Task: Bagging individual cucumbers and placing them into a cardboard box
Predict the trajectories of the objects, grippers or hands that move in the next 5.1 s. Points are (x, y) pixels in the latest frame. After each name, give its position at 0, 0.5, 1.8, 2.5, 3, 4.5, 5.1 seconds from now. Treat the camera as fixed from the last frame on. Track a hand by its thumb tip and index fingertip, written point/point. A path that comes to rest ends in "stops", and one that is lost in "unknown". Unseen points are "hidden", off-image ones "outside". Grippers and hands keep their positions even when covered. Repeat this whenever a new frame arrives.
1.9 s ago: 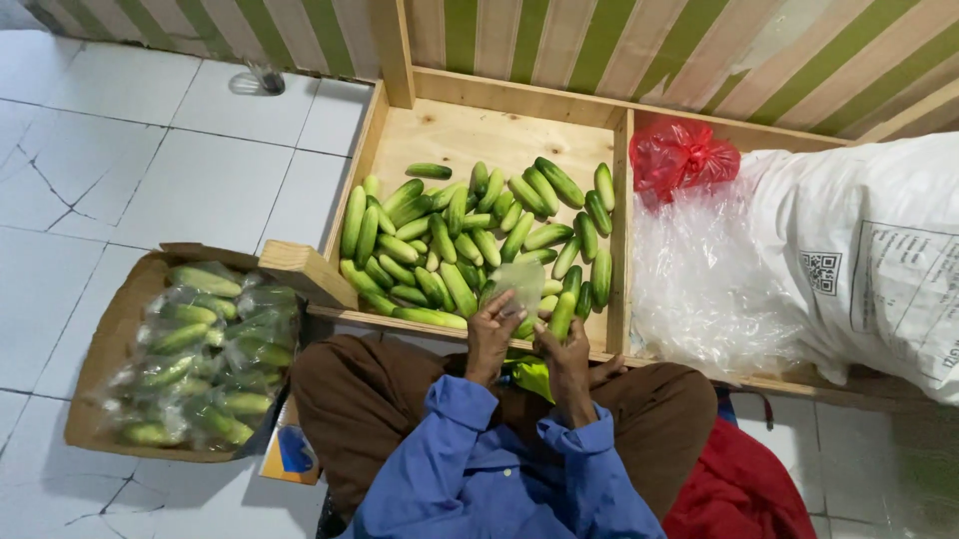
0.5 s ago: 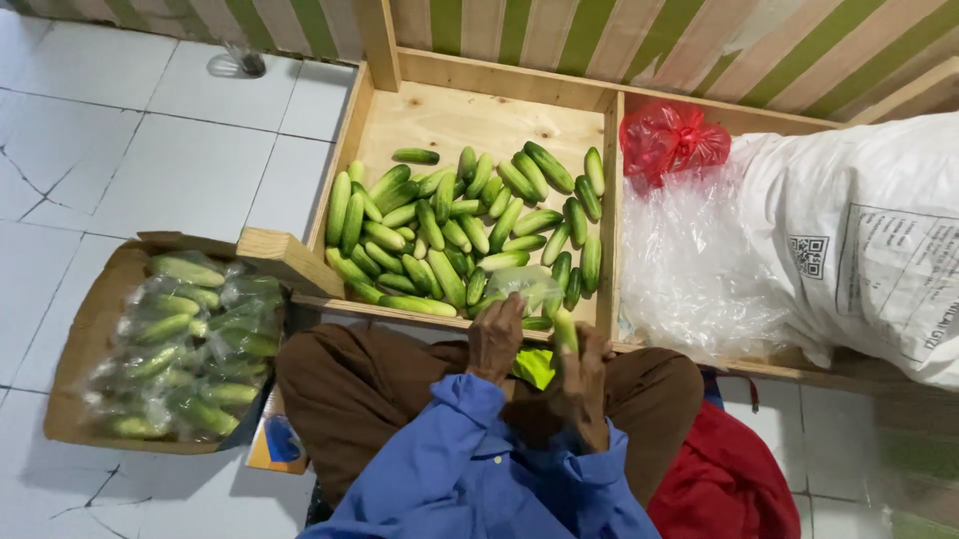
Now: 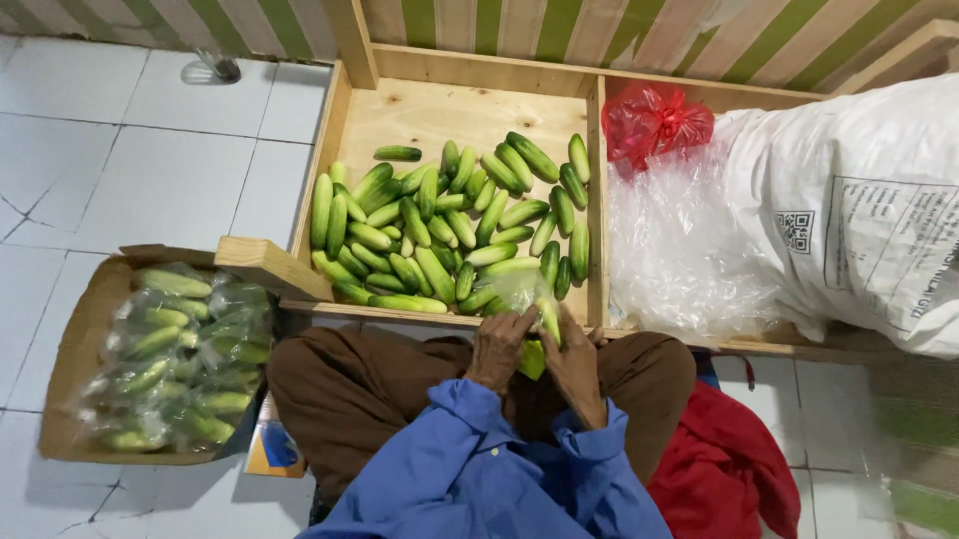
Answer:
small green cucumber: (548, 319) (523, 312) (512, 305) (518, 308) (520, 305) (511, 317) (506, 331)
small clear plastic bag: (523, 293) (512, 303) (515, 300) (520, 303) (520, 302) (515, 311) (511, 326)
left hand: (528, 328)/(537, 312) (514, 310)/(524, 301) (508, 282)/(512, 281) (513, 292)/(512, 283) (530, 279)/(520, 279) (528, 300)/(527, 294) (529, 312)/(525, 295)
right hand: (564, 390)/(585, 363) (521, 328)/(542, 323) (541, 292)/(541, 285) (548, 289)/(547, 279) (539, 293)/(542, 283) (533, 305)/(536, 295) (537, 327)/(541, 304)

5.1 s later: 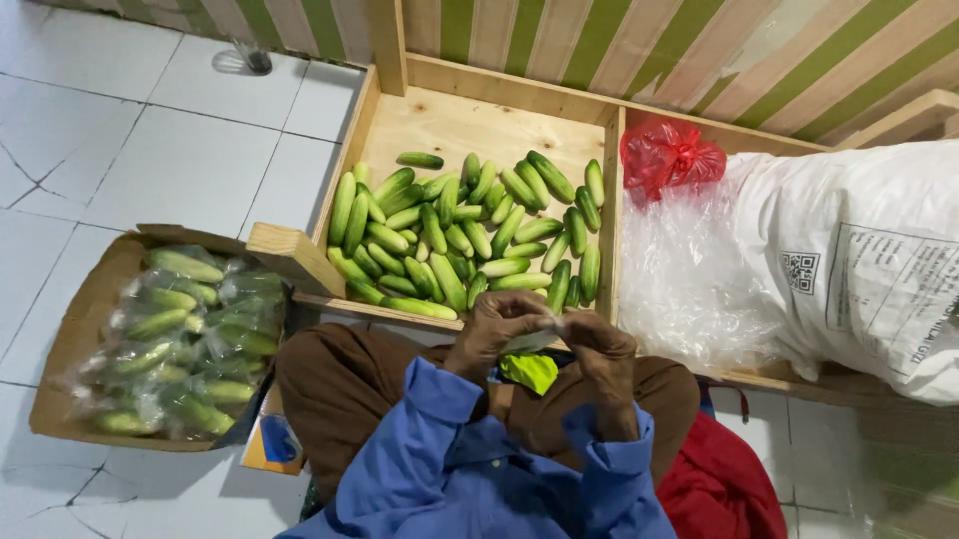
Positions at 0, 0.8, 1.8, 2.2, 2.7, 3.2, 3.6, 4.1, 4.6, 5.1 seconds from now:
small green cucumber: (529, 340) (518, 348) (507, 330) (510, 295) (498, 315) (484, 300) (481, 290) stops
small clear plastic bag: (533, 335) (524, 342) (510, 325) (508, 295) (502, 330) (488, 312) (484, 296) (483, 309) (485, 309) (487, 316)
left hand: (554, 323)/(551, 306) (546, 321)/(541, 326) (534, 297)/(537, 287) (493, 296)/(529, 324) (507, 341)/(517, 349) (497, 328)/(497, 329) (494, 314)/(496, 309) (480, 310)/(482, 303) stops
right hand: (558, 338)/(565, 317) (545, 326)/(551, 321) (539, 307)/(546, 299) (520, 311)/(527, 306) (515, 376)/(518, 370) (507, 351)/(508, 343) (502, 320)/(498, 319) (489, 305)/(495, 300) (483, 318)/(486, 305) (490, 311)/(490, 308)

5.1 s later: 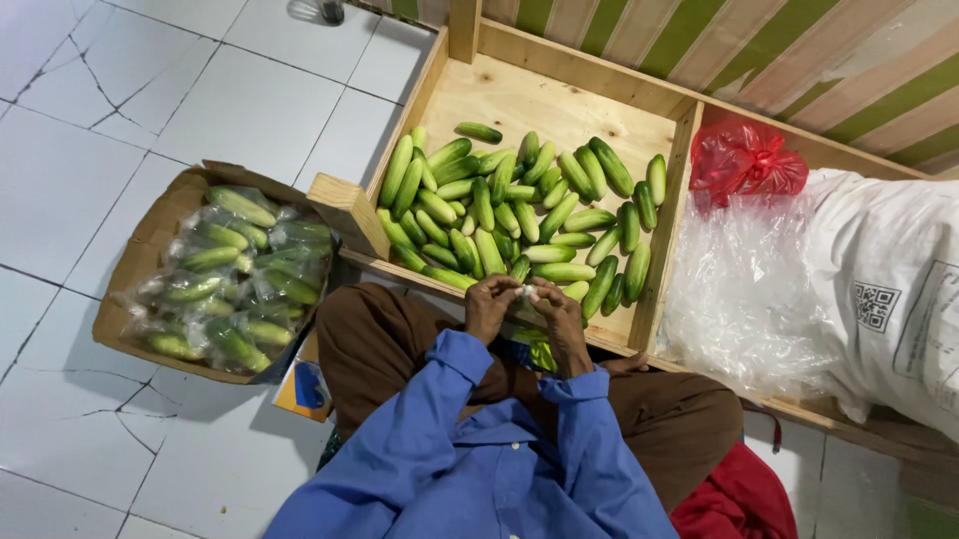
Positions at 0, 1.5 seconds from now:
small green cucumber: (520, 275) (521, 305)

